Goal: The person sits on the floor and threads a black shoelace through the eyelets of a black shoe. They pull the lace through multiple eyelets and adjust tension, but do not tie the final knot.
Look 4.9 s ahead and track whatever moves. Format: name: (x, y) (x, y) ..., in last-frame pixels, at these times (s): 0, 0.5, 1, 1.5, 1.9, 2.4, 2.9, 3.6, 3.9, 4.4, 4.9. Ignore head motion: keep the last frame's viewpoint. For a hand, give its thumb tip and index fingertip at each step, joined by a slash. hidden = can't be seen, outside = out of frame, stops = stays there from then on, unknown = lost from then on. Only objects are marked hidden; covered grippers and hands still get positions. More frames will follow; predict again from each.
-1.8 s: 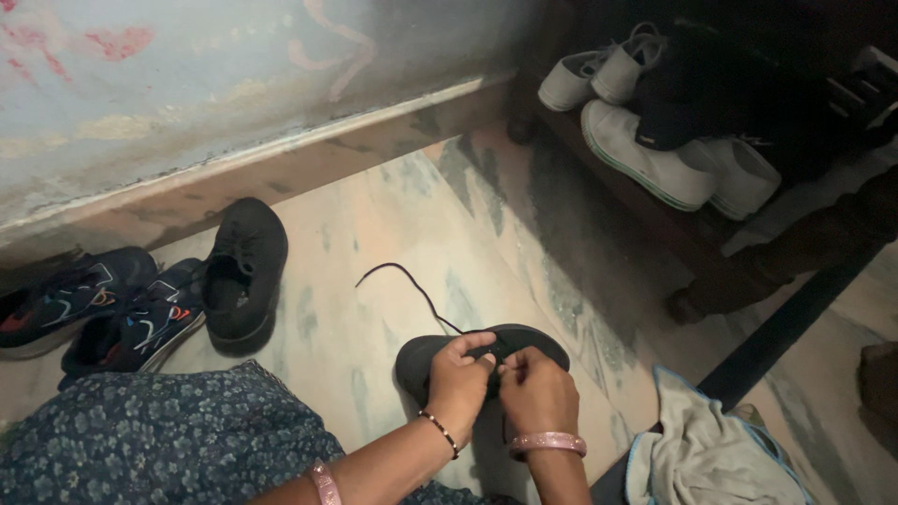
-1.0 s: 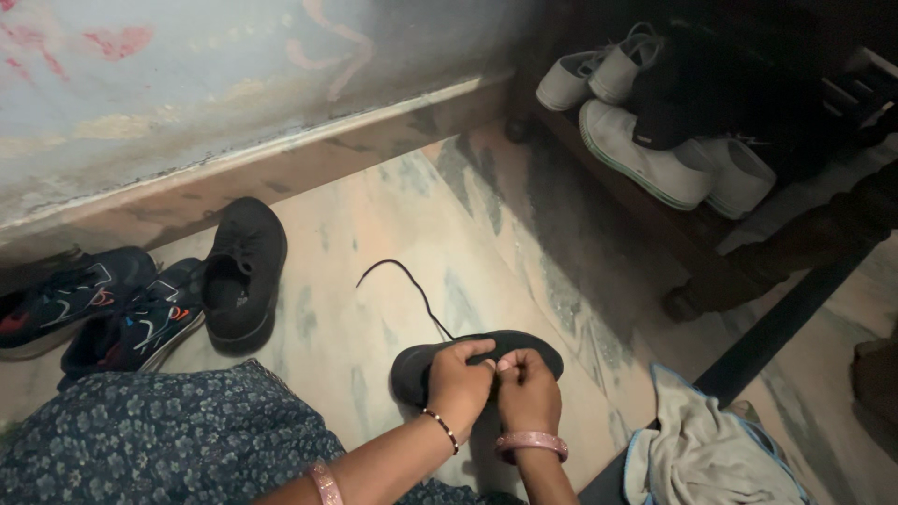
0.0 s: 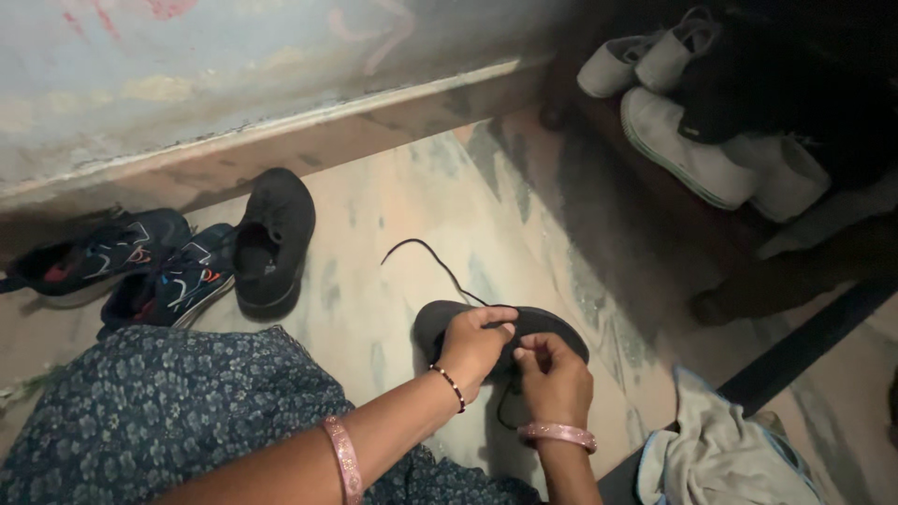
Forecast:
black shoe: (502, 341) (507, 342) (506, 347) (507, 354) (505, 350) (533, 316) (513, 303) (518, 343) (501, 370) (497, 370) (497, 363)
black shoelace: (463, 292) (468, 294) (468, 300) (467, 303) (468, 300) (488, 275) (521, 275) (492, 296) (498, 304) (502, 302) (500, 296)
left hand: (512, 328)/(515, 317) (516, 335)/(522, 322) (511, 333)/(518, 321) (516, 343)/(521, 329) (516, 341)/(518, 325) (538, 317)/(543, 299) (546, 326)/(553, 306) (521, 330)/(525, 323) (518, 356)/(509, 341) (505, 348)/(510, 334) (508, 338)/(512, 332)
right hand: (522, 352)/(529, 345) (526, 353)/(531, 346) (524, 351)/(530, 345) (538, 348)/(541, 343) (528, 352)/(536, 354) (549, 331)/(557, 332) (552, 333)/(547, 334) (532, 349)/(542, 348) (523, 355)/(527, 351) (519, 357)/(526, 362) (525, 355)/(528, 354)

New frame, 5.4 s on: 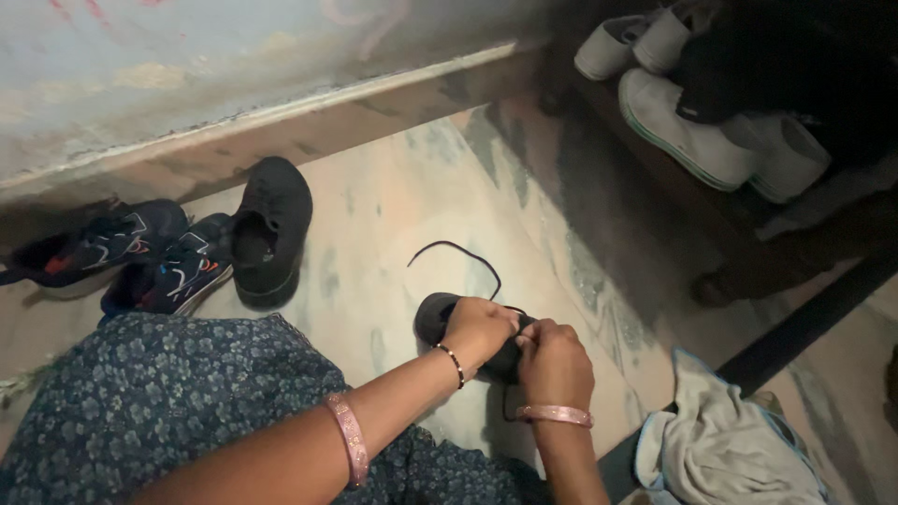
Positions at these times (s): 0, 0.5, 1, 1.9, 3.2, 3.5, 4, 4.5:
black shoe: (498, 345) (503, 338) (505, 338) (506, 333) (509, 356) (512, 354) (516, 366) (512, 366)
black shoelace: (498, 285) (498, 285) (498, 285) (496, 281) (485, 274) (542, 343) (559, 346) (527, 321)
left hand: (512, 323)/(516, 321) (517, 327)/(522, 317) (516, 325)/(523, 316) (517, 326)/(519, 313) (522, 334)/(524, 304) (525, 338)/(527, 301) (521, 346)/(528, 313) (524, 347)/(526, 313)
right hand: (523, 337)/(529, 339) (523, 340)/(535, 343) (528, 337)/(536, 338) (531, 331)/(537, 334) (536, 344)/(539, 337) (541, 337)/(546, 338) (670, 332)/(654, 333) (548, 322)/(545, 329)

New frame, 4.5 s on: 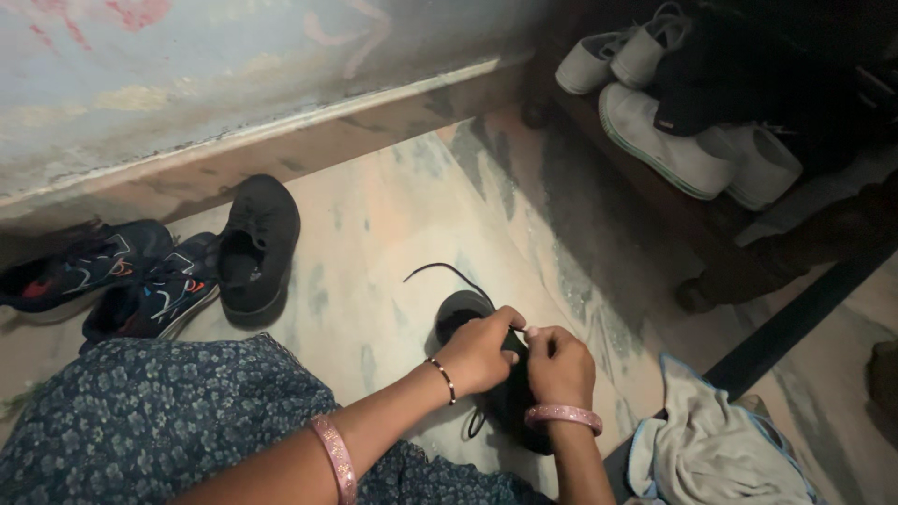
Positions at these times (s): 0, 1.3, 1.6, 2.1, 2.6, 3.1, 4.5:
black shoe: (502, 376) (511, 389) (519, 394) (517, 392) (509, 380) (509, 368) (513, 365)
black shoelace: (516, 330) (539, 345) (552, 330) (521, 329) (522, 330) (557, 347) (542, 337)
left hand: (514, 356)/(515, 322) (516, 364)/(513, 325) (521, 371)/(522, 331) (518, 363)/(513, 322) (512, 348)/(506, 315) (496, 372)/(499, 308) (492, 356)/(513, 304)
right hand: (537, 331)/(535, 338) (538, 339)/(549, 367) (541, 333)/(544, 353) (536, 354)/(532, 342) (545, 348)/(545, 329) (711, 321)/(705, 313) (584, 363)/(586, 330)

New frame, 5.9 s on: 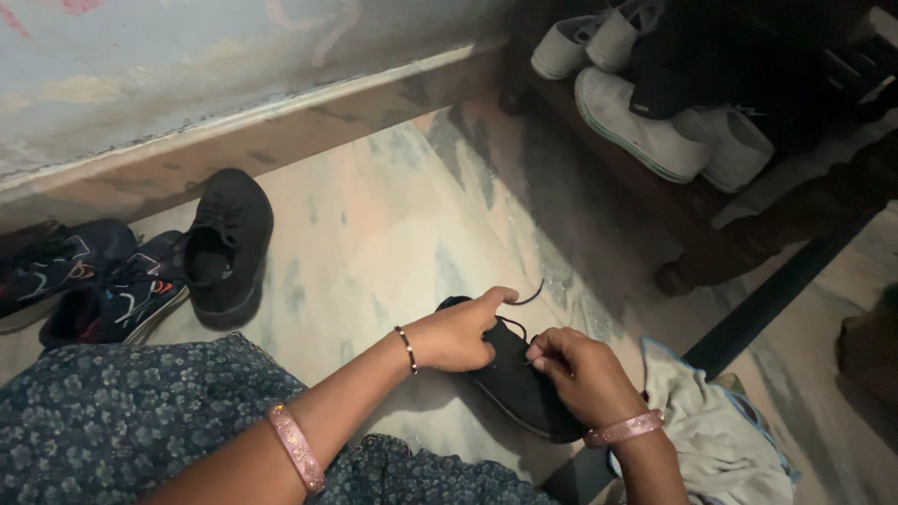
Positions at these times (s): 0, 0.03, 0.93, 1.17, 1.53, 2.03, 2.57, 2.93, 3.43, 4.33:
black shoe: (508, 370) (508, 370) (502, 375) (500, 380) (498, 376) (497, 375) (489, 368) (491, 362) (496, 339) (493, 343)
black shoelace: (521, 328) (521, 328) (513, 335) (512, 338) (512, 334) (512, 329) (495, 298) (496, 298) (524, 316) (522, 313)
left hand: (482, 351)/(513, 294) (483, 351)/(513, 294) (492, 358)/(500, 322) (491, 356)/(498, 330) (492, 352)/(498, 327) (495, 356)/(499, 326) (496, 363)/(499, 325) (487, 356)/(504, 317) (485, 347)/(499, 305) (480, 352)/(496, 312)
right hand: (540, 364)/(536, 356) (539, 364)/(536, 356) (541, 361)/(539, 354) (535, 366)/(530, 360) (529, 371)/(525, 366) (531, 371)/(522, 366) (525, 372)/(512, 358) (524, 358)/(518, 356) (519, 353)/(515, 353) (513, 354)/(510, 350)

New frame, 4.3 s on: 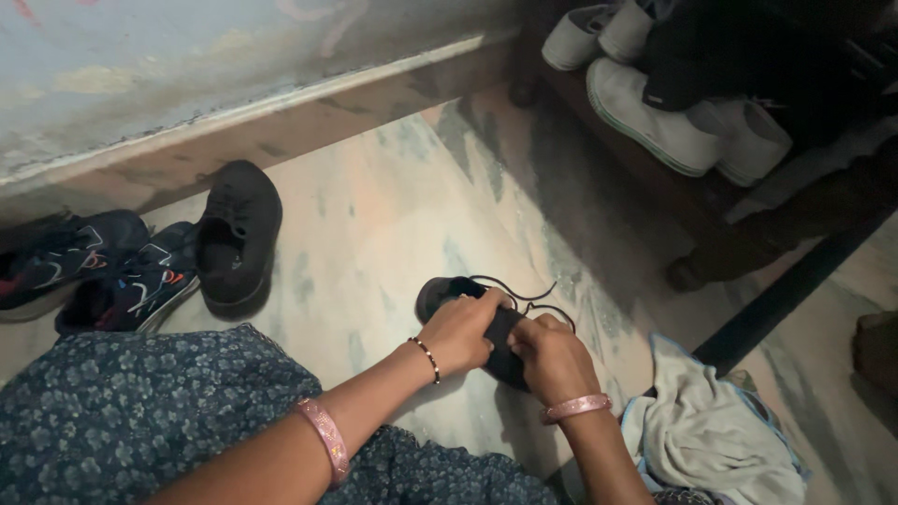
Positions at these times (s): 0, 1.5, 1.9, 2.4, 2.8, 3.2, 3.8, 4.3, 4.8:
black shoe: (501, 334) (498, 331) (498, 331) (495, 329) (499, 312) (503, 312) (504, 314) (464, 271) (484, 274)
black shoelace: (530, 304) (530, 302) (529, 301) (527, 301) (535, 291) (505, 277) (482, 275) (518, 278) (575, 307)
left hand: (488, 343)/(504, 303) (489, 340)/(496, 301) (489, 340)/(494, 300) (488, 340)/(496, 301) (494, 310)/(491, 282) (499, 306)/(497, 284) (499, 303)/(500, 284) (458, 267)/(453, 248) (462, 273)/(457, 247)
right hand: (521, 345)/(518, 341) (518, 343)/(515, 340) (517, 347)/(517, 334) (512, 342)/(515, 328) (507, 340)/(510, 324) (527, 325)/(518, 314) (529, 323)/(515, 307) (643, 302)/(643, 303) (791, 354)/(796, 357)

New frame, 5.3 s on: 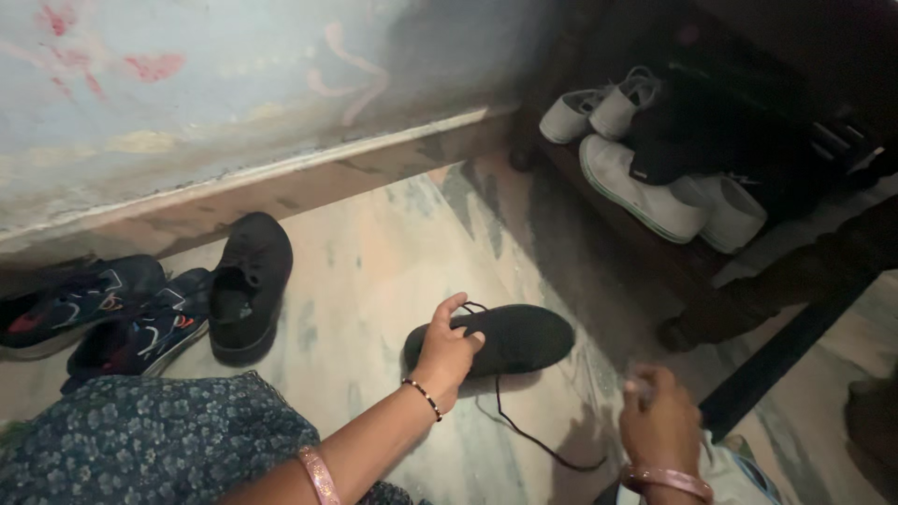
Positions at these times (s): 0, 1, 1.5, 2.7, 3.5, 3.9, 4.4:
black shoe: (491, 341) (504, 364) (477, 355) (476, 359) (491, 371) stops
black shoelace: (505, 417) (505, 419) (501, 388) (562, 377) (504, 359) (507, 365) (497, 338)
left hand: (481, 338)/(466, 296) (503, 349)/(494, 317) (477, 338)/(465, 312) (467, 338)/(453, 322) (492, 352)/(491, 342) (495, 357)/(490, 345) (495, 367)/(489, 350)
right hand: (632, 382)/(645, 369) (506, 406)/(518, 423) (542, 378)/(538, 392) (713, 368)/(698, 359) (522, 372)/(524, 366) (517, 378)/(520, 379) (505, 377)/(517, 383)

